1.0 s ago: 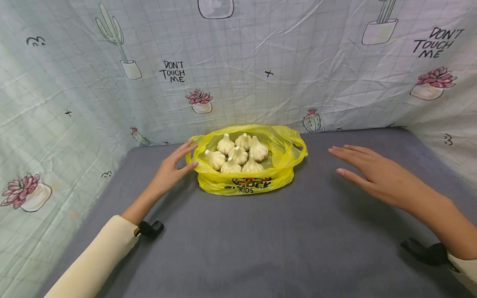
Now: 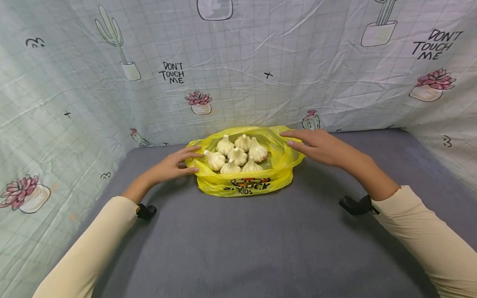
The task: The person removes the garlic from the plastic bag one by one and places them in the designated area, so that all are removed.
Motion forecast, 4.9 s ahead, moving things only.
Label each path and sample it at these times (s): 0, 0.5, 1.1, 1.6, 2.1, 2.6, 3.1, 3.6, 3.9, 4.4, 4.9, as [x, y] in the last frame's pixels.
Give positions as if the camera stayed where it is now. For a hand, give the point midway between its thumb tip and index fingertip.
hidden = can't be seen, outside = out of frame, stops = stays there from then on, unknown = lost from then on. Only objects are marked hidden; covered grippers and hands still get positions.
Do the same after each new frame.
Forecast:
white garlic bulb: [257, 151] [257, 151] [257, 151] [257, 151] [257, 152] [262, 149] [268, 148] [273, 148] [280, 148] [304, 145] [320, 143]
right hand: [284, 139] [265, 137] [252, 133] [249, 138] [253, 142] [258, 139] [263, 140] [268, 140] [276, 138] [300, 138] [318, 136]

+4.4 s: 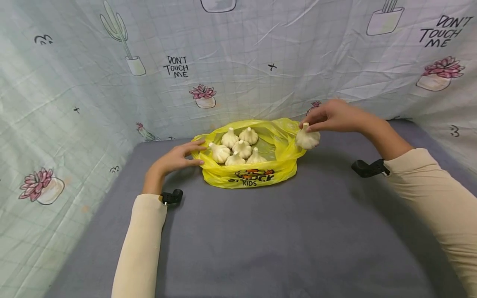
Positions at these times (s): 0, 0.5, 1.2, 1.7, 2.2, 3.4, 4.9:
white garlic bulb: [308, 137] [324, 134] [337, 129] [332, 134] [330, 136] [341, 131] [341, 131]
right hand: [303, 130] [322, 128] [334, 121] [331, 125] [327, 127] [332, 122] [289, 133]

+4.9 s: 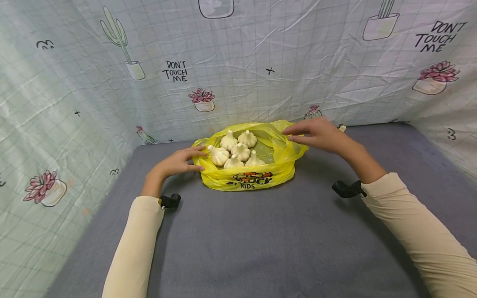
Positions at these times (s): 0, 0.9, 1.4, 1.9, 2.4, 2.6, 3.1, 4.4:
white garlic bulb: [254, 161] [254, 161] [254, 161] [254, 161] [254, 161] [254, 159] [258, 154] [297, 146]
right hand: [286, 137] [259, 145] [252, 147] [251, 155] [250, 155] [250, 152] [254, 146] [298, 136]

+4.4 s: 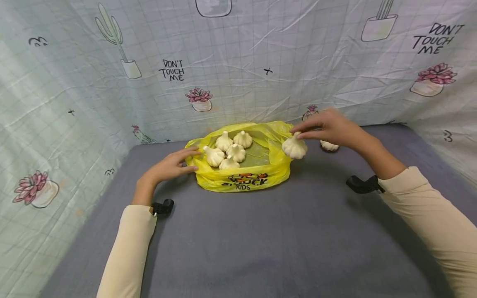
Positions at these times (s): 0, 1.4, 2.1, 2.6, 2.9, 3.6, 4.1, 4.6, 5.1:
white garlic bulb: [294, 147] [335, 146] [344, 146] [350, 145] [355, 142] stops
right hand: [296, 137] [336, 134] [346, 134] [353, 133] [358, 130] [362, 127] [356, 129] [353, 132] [352, 123]

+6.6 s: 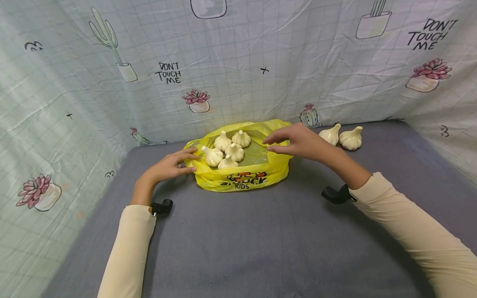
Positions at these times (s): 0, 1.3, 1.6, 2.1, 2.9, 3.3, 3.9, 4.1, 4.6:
white garlic bulb: [235, 152] [235, 152] [235, 153] [233, 149] [242, 147] [252, 150] [271, 148] [279, 147] [298, 145]
right hand: [266, 148] [229, 145] [228, 147] [226, 143] [236, 141] [245, 143] [266, 141] [274, 139] [296, 136]

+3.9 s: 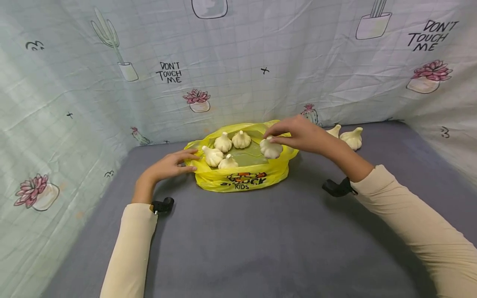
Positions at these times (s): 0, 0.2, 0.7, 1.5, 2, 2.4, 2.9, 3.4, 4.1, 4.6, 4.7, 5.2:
white garlic bulb: [271, 148] [278, 147] [297, 145] [343, 147] [363, 149] [374, 147] [381, 144] [380, 142] [376, 140] stops
right hand: [266, 141] [274, 139] [296, 136] [345, 138] [366, 139] [377, 136] [384, 133] [382, 130] [378, 128] [377, 127] [376, 127] [373, 129]

